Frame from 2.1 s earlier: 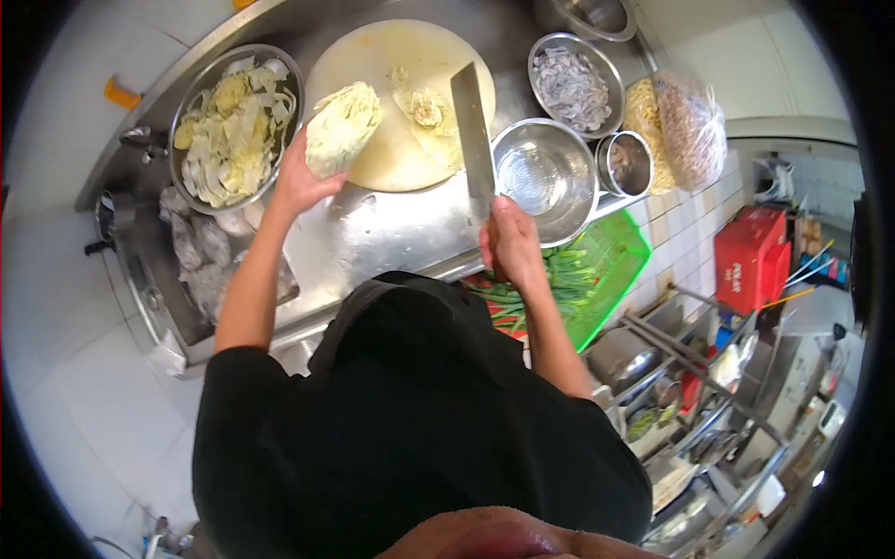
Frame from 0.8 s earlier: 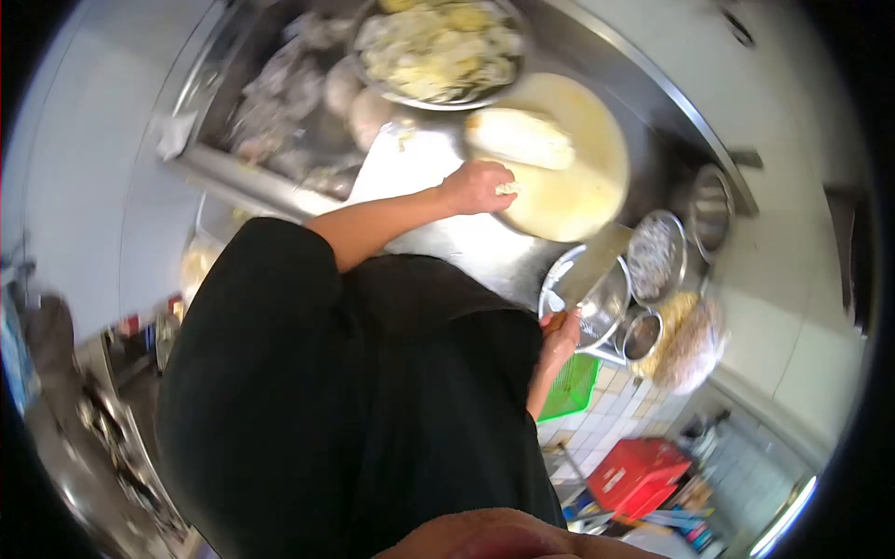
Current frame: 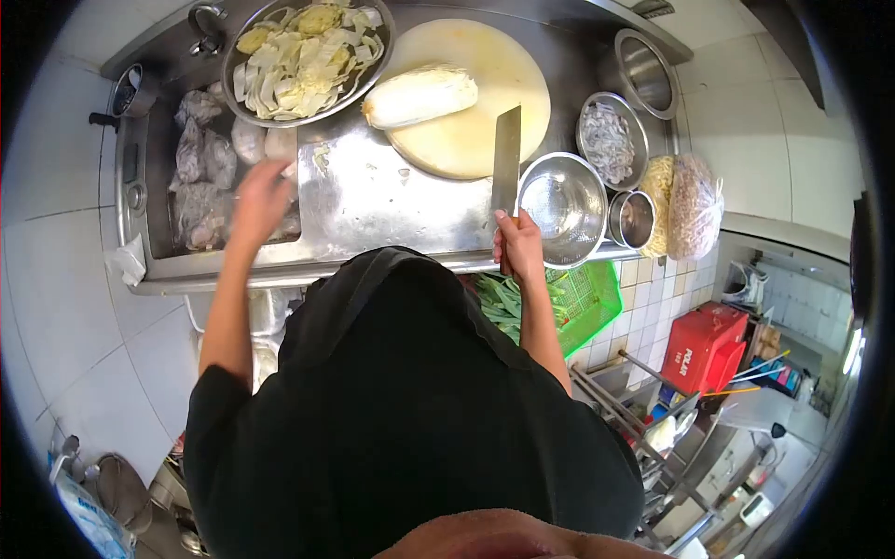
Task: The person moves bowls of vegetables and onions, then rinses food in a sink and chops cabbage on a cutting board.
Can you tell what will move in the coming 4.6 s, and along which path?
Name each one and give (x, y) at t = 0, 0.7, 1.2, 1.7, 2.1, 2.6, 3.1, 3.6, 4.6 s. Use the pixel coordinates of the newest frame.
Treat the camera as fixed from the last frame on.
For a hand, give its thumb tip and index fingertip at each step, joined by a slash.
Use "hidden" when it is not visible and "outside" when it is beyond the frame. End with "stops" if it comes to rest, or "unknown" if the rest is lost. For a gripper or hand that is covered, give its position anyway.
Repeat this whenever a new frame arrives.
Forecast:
cleaver with wooden handle: (506, 165) (511, 173) (504, 172) (493, 166) (498, 170) (508, 177) (505, 160) (490, 147) (475, 136)
napa cabbage half: (420, 96) (435, 92) (419, 97) (419, 97) (419, 97) (435, 94) (437, 122) (440, 126) (429, 127)
left hand: (285, 186)/(286, 166) (451, 107)/(458, 93) (235, 194)/(232, 191) (280, 196)/(278, 197) (249, 208)/(247, 208) (422, 131)/(417, 78) (431, 153)/(443, 102) (430, 145)/(442, 109) (415, 143)/(420, 111)
right hand: (501, 210)/(504, 223) (504, 225)/(505, 232) (503, 222)/(505, 232) (486, 217)/(493, 229) (490, 223)/(494, 231) (498, 229)/(501, 236) (517, 216)/(495, 221) (505, 203)/(491, 208) (493, 188)/(479, 202)

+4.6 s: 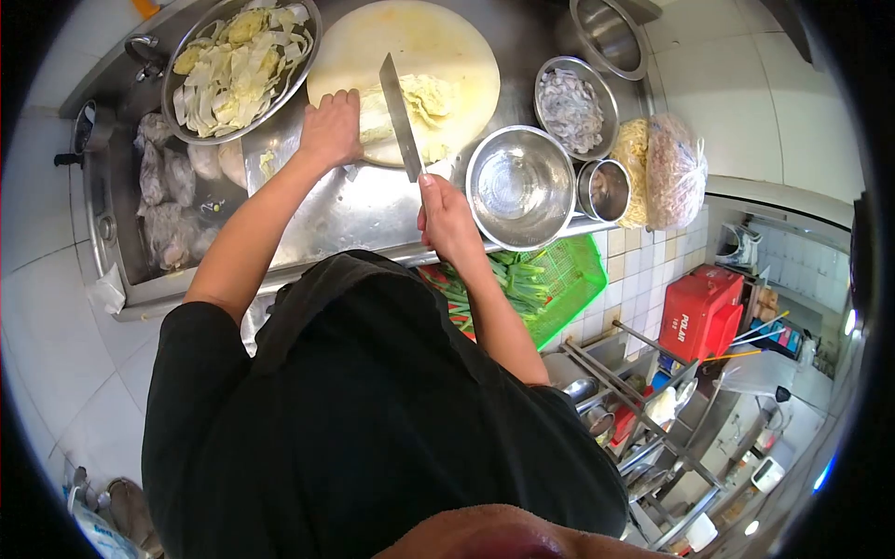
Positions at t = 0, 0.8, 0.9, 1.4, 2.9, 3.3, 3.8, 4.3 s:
cleaver with wooden handle: (401, 122) (397, 121) (384, 119) (374, 122) (361, 124) (348, 134) (349, 121) (373, 169)
napa cabbage half: (369, 117) (362, 118) (360, 120) (357, 121) (349, 117) (342, 119) (342, 122) (347, 113)
left hand: (349, 137)/(351, 103) (341, 145)/(333, 104) (339, 145)/(333, 108) (335, 138)/(335, 110) (327, 136)/(320, 108) (327, 134)/(321, 110) stops
right hand: (426, 176)/(417, 193) (426, 183)/(418, 199) (414, 178)/(406, 194) (396, 175)/(395, 190) (393, 182)/(391, 212) (375, 191)/(377, 207) (371, 169)/(377, 189) (398, 214)/(402, 238)

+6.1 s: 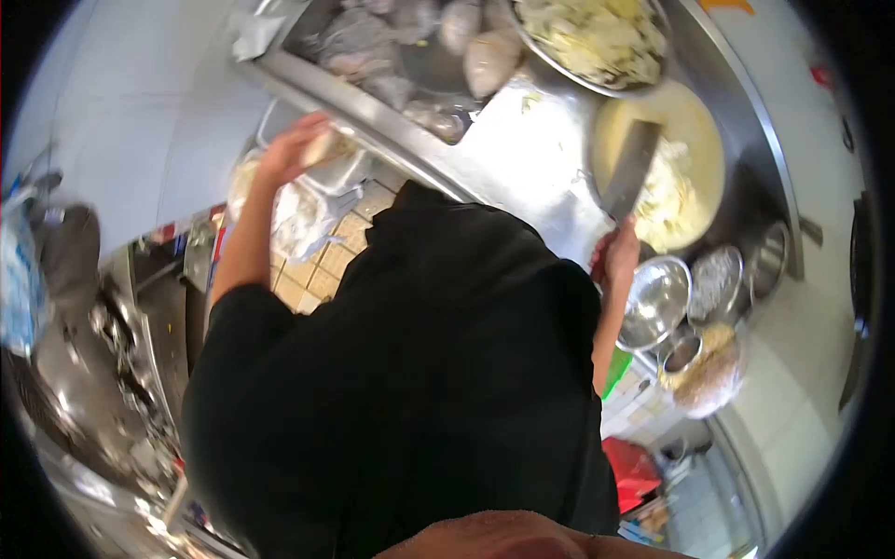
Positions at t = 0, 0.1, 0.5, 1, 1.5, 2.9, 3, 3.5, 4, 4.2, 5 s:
cleaver with wooden handle: (631, 173) (630, 175) (688, 249) (637, 245) (649, 210) (683, 188) (676, 150) (700, 206) (691, 229) (691, 238) (634, 173)
chopped cabbage pieces: (671, 196) (671, 196) (671, 196) (675, 195) (688, 162) (728, 133) (724, 82) (621, 36) (630, 28) (619, 26) (601, 25)
left hand: (321, 133)/(332, 121) (304, 147)/(299, 137) (599, 206)/(620, 137) (642, 206)/(673, 171) (677, 173)/(689, 132) (728, 161)/(732, 126) (729, 116)/(728, 75) (619, 65)/(630, 31) (630, 23)/(635, 3) (617, 15)/outside (506, 156)/(511, 152)
right hand: (633, 216)/(606, 243) (634, 218)/(607, 245) (667, 289)/(634, 298) (616, 268)/(604, 264) (627, 233)/(625, 238) (654, 218)/(659, 210) (656, 188)/(660, 177) (660, 234)/(660, 235) (652, 261)/(653, 257) (651, 268)/(653, 265) (629, 238)/(631, 222)

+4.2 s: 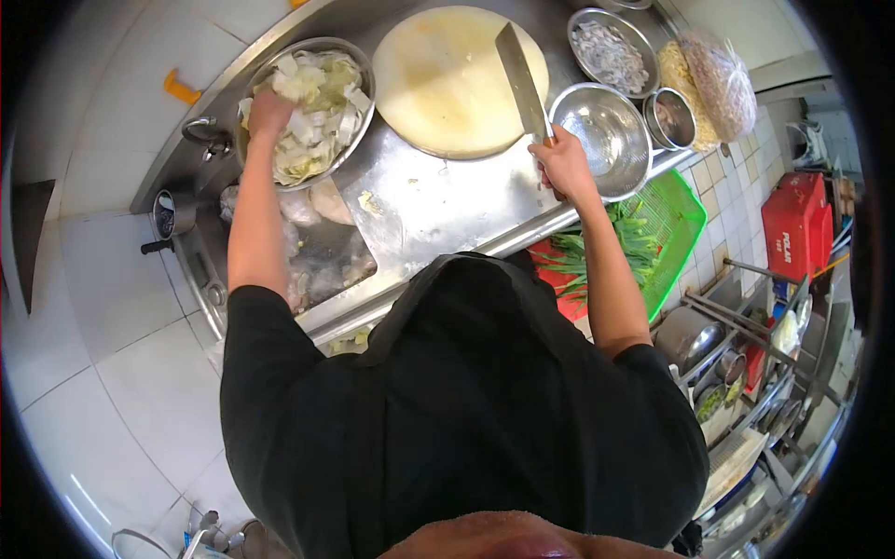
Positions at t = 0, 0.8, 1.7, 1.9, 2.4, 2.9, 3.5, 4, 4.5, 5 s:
cleaver with wooden handle: (522, 84) (442, 128) (470, 83) (470, 83) (470, 83) (470, 83) (470, 83) (470, 83) hidden hidden
chopped cabbage pieces: (310, 95) (306, 114) (306, 114) (306, 114) (306, 114) (306, 114) (306, 114) (306, 114) hidden hidden
steel colander bowl: (600, 141) (600, 141) (600, 140) (590, 140) (639, 24) (637, 79) (637, 79) (637, 79) hidden hidden
left hand: (295, 101)/(285, 86) (377, 251)/(378, 244) (309, 267)/(306, 265) (326, 275)/(328, 271) (350, 239)/(352, 236) (404, 265)/(404, 258) (493, 344)/(491, 333) (533, 364)/(532, 352) (512, 419)/(511, 410) (501, 386)/(498, 381)
right hand: (532, 148)/(534, 141) (496, 160)/(487, 148) (565, 183)/(569, 163) (577, 192)/(581, 189) (647, 138)/(652, 133) (497, 440)/(493, 440) (500, 457)/(498, 454) (517, 467)/(513, 464) (544, 436)/(537, 434) (569, 431)/(568, 425)

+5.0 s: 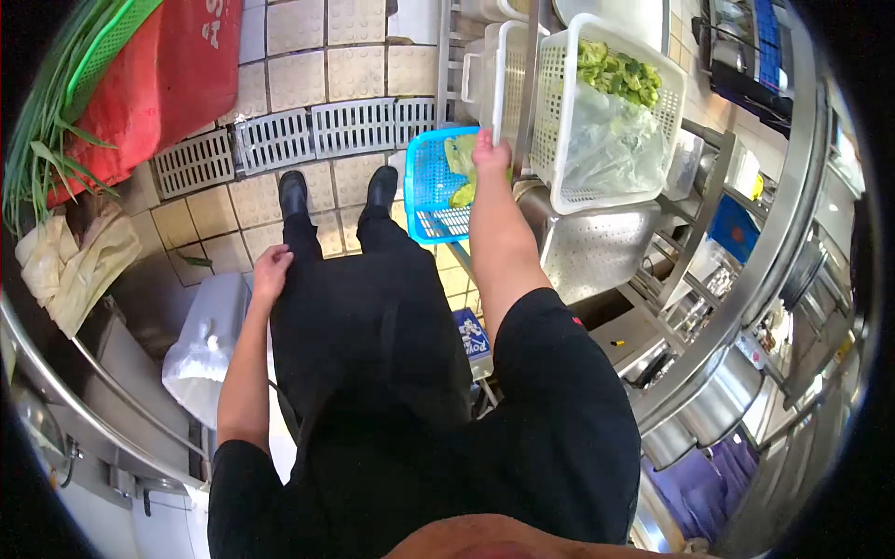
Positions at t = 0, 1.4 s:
empty white plastic basket: (498, 81) (636, 135)
right hand: (506, 138)/(495, 132) (606, 236)/(596, 219)

